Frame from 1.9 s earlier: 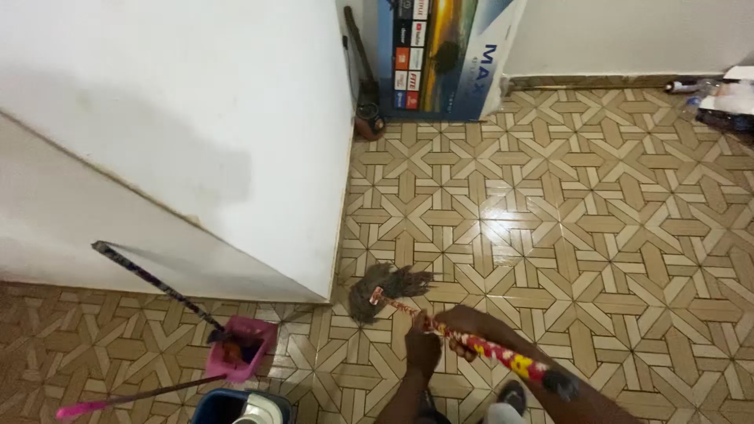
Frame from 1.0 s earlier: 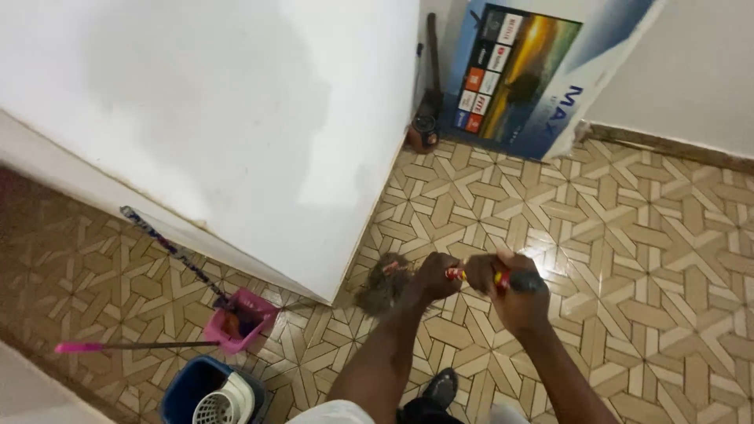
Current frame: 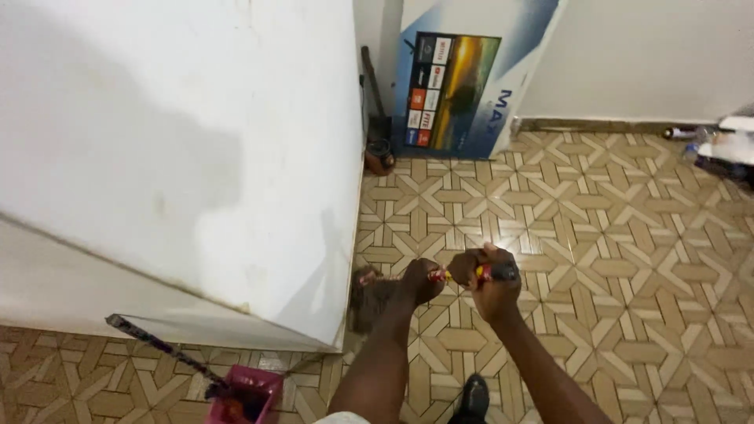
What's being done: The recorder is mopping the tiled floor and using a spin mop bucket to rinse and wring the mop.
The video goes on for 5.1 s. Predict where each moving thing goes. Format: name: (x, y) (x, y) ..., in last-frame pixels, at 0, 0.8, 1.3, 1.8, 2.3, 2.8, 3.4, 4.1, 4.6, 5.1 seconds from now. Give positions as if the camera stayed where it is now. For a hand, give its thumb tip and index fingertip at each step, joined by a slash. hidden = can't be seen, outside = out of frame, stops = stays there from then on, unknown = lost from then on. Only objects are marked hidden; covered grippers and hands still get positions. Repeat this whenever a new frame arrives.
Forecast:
string mop with red floral handle: (434, 277) (422, 335) (447, 416) outside outside outside outside outside outside outside
left hand: (442, 275)/(435, 278) (429, 320)/(424, 330) (439, 388)/(432, 399) (493, 390)/(488, 395) outside outside outside outside (618, 417)/(607, 421) outside
right hand: (498, 244)/(490, 264) (464, 264)/(461, 313) (517, 352)/(512, 406) (624, 394)/outside outside outside outside (633, 407)/outside outside outside

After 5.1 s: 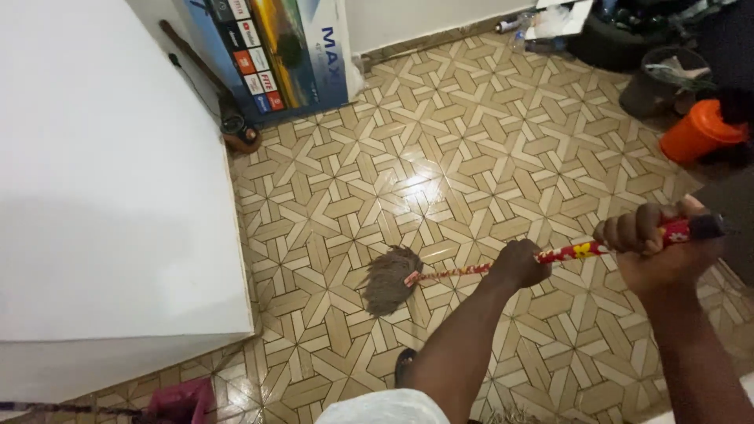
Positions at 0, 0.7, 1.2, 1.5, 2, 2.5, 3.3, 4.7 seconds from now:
string mop with red floral handle: (536, 258) (408, 264) (394, 282) (393, 289) (410, 263) (451, 255) (651, 235) (523, 324)
left hand: (544, 264)/(530, 273) (412, 256)/(408, 267) (392, 271)/(392, 285) (397, 275)/(397, 288) (415, 262)/(411, 268) (448, 260)/(441, 266) (626, 250)/(613, 254) (519, 319)/(510, 325)
right hand: (690, 198)/(655, 250) (435, 179)/(447, 216) (401, 189)/(418, 225) (400, 186)/(422, 217) (468, 191)/(477, 229) (545, 183)/(542, 224) outside (673, 285)/(655, 334)

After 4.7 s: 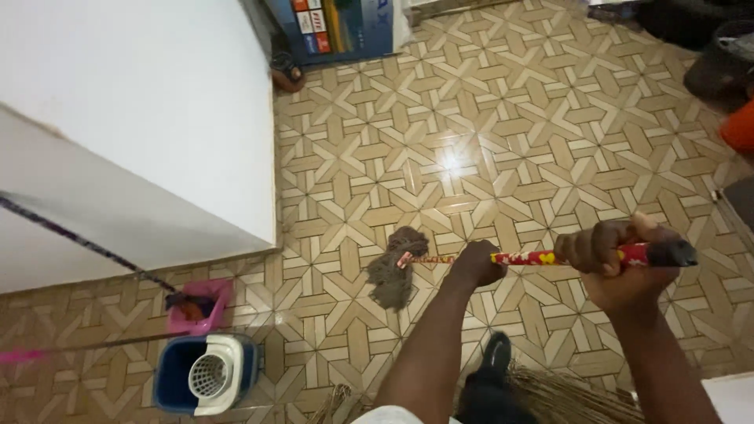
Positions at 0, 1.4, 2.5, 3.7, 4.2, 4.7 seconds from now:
string mop with red floral handle: (495, 258) (541, 347) outside outside (536, 423) outside
left hand: (502, 265)/(492, 269) (539, 327)/(529, 333) (416, 416)/outside (461, 399)/(449, 405) (536, 378)/(524, 380) outside
right hand: (651, 216)/(614, 267) (729, 316)/(709, 385) outside (610, 421)/outside outside outside

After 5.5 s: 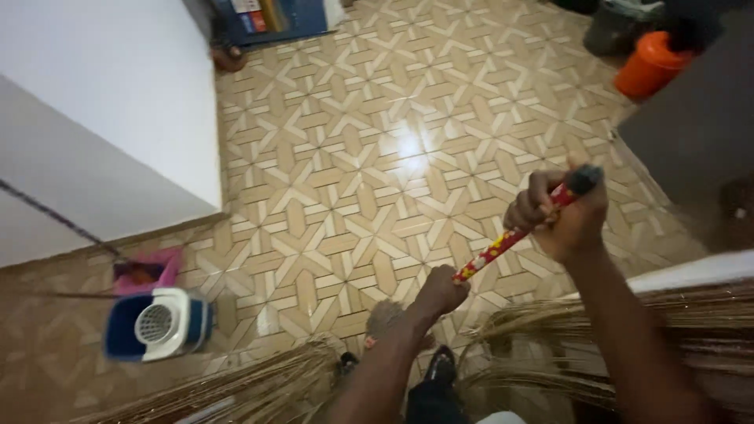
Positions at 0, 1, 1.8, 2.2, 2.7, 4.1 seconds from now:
string mop with red floral handle: (459, 277) (373, 245) (333, 122) (334, 47) (297, 45) outside
left hand: (464, 282)/(453, 288) (396, 250)/(387, 266) (333, 134)/(356, 163) (336, 63)/(352, 99) (309, 65)/(327, 86) outside
right hand: (578, 158)/(553, 213) (377, 191)/(361, 220) outside/(307, 30) outside/(329, 16) outside outside

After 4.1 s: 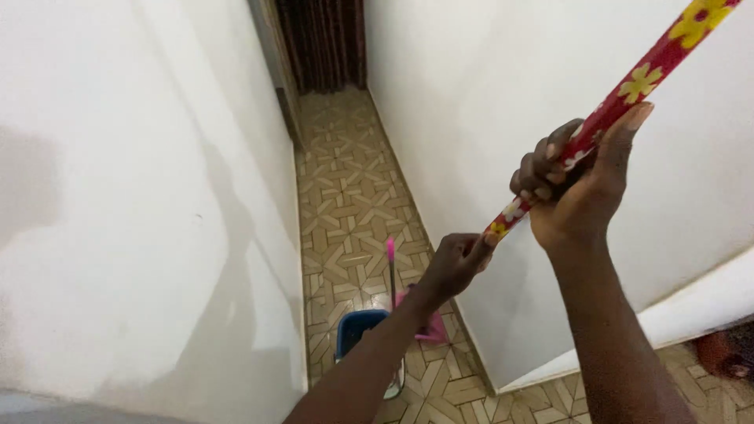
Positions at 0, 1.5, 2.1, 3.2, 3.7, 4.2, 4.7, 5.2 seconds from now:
string mop with red floral handle: (495, 232) (420, 260) (399, 222) (389, 235) (391, 244) (391, 232) (401, 235) (387, 224)
left hand: (494, 231)/(478, 262) (434, 278)/(435, 275) (413, 239)/(411, 229) (399, 255)/(405, 246) (401, 260)/(402, 251) (402, 246)/(407, 237) (403, 249)/(406, 236) (392, 259)/(390, 240)
right hand: (652, 123)/(559, 169) (419, 224)/(420, 244) (391, 177)/(400, 194) (388, 165)/(392, 190) (384, 207)/(392, 222) (388, 178)/(390, 199) (386, 203)/(393, 225) (378, 157)/(389, 191)

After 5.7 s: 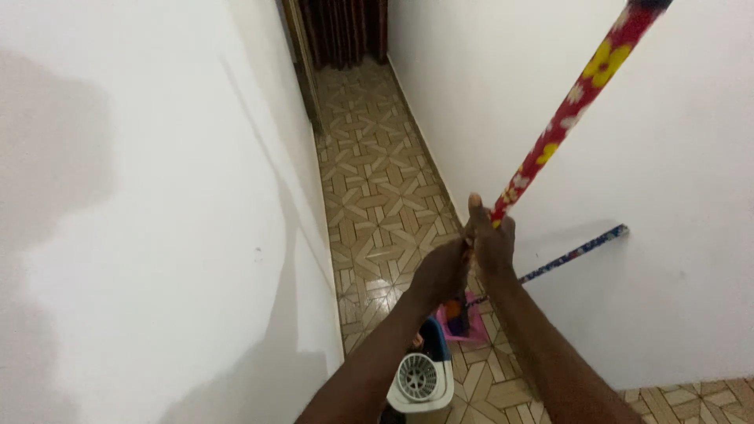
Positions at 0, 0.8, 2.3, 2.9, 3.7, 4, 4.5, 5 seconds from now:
string mop with red floral handle: (474, 241) (479, 244) (502, 281) (501, 281) (483, 272) (491, 272) (470, 306) (521, 285)
left hand: (468, 263)/(469, 248) (490, 246)/(480, 253) (513, 291)/(502, 286) (510, 285)/(507, 277) (488, 278)/(479, 284) (503, 273)/(497, 280) (516, 271)/(509, 264) (537, 288)/(539, 275)
right hand: (473, 202)/(477, 236) (482, 197)/(487, 224) (528, 225)/(524, 263) (516, 231)/(521, 268) (490, 239)/(488, 256) (494, 243)/(501, 256) (527, 218)/(517, 258) (537, 239)/(537, 275)

